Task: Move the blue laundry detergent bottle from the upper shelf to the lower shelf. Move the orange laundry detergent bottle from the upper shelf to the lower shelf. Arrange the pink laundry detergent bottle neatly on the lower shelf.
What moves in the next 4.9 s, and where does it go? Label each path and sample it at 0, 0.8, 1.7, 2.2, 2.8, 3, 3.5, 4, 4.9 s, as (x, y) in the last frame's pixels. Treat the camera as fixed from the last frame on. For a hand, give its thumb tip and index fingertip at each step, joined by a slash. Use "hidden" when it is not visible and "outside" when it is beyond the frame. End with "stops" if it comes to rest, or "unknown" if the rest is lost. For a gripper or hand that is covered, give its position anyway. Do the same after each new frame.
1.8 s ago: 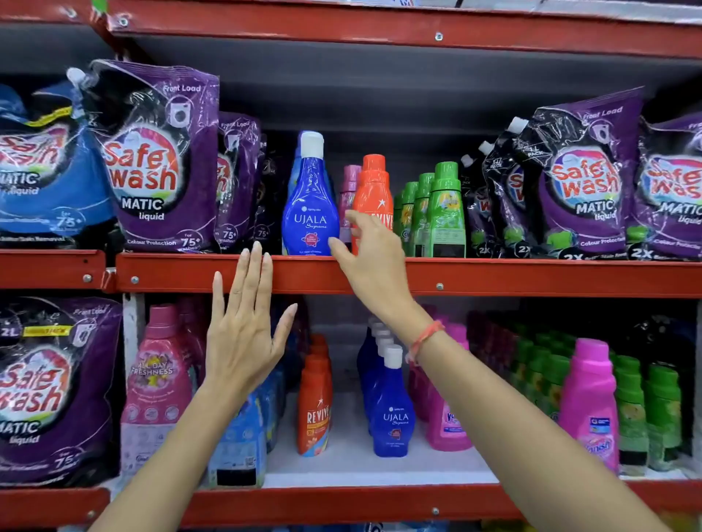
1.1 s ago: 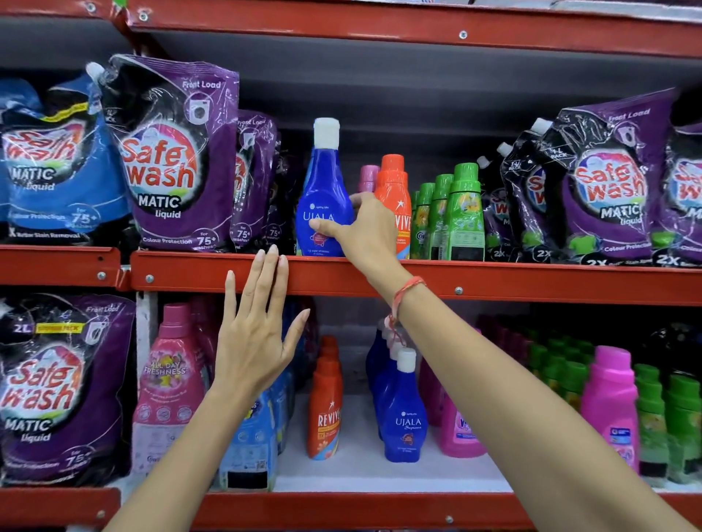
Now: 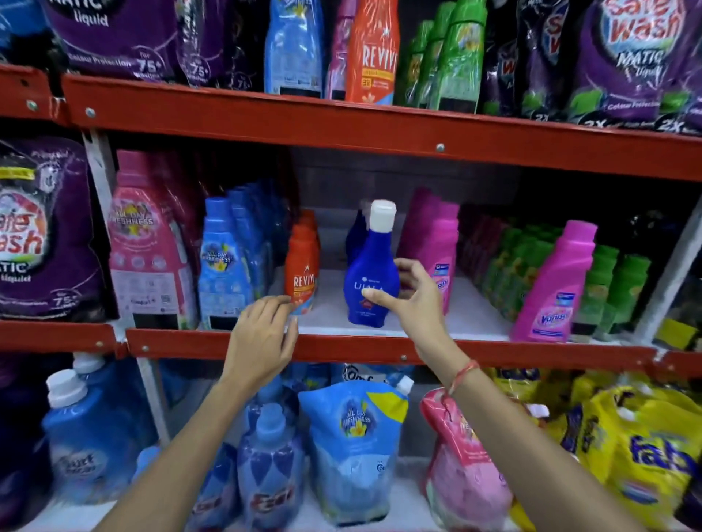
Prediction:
dark blue Ujala bottle with white cap: (373, 271) (387, 289) stops
orange Revive bottle: (373, 46) (373, 46) (373, 38) outside (342, 224) (326, 273) (319, 288) stops
left hand: (292, 320)/(289, 309) (301, 340)/(289, 322) (302, 339)/(296, 318) (302, 339)/(297, 317) (304, 342)/(290, 318) (308, 345)/(286, 312) (311, 344)/(283, 308) (312, 346)/(281, 317) (313, 345)/(272, 329)
right hand: (364, 294)/(388, 267) (379, 301)/(402, 282) (358, 51)/(394, 63) outside/(400, 11) (336, 239)/(346, 221) (313, 285)/(335, 266) (309, 295)/(333, 280) (352, 287)/(362, 273) (530, 298)/(585, 298)

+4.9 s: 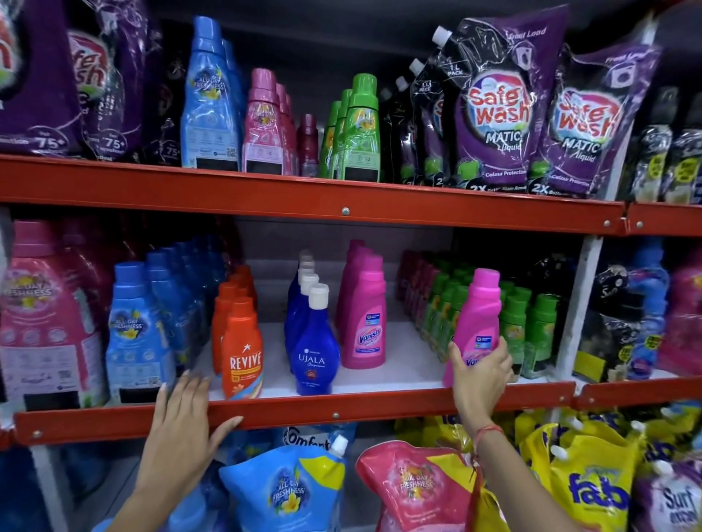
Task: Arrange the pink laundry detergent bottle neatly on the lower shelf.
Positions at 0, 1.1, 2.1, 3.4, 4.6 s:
orange Revive bottle: (241, 351) (241, 351) (227, 353) (216, 352) (216, 352)
pink Vanish bottle: (476, 327) (380, 328) stops
left hand: (236, 412)/(195, 397) (235, 419)/(202, 405) (172, 340)/(226, 342) (262, 337)/(278, 339) (272, 334)/(293, 335)
right hand: (454, 343)/(503, 340) (360, 342)/(407, 330) (272, 333)/(236, 367) (343, 328)/(337, 342) (366, 318)/(342, 336)

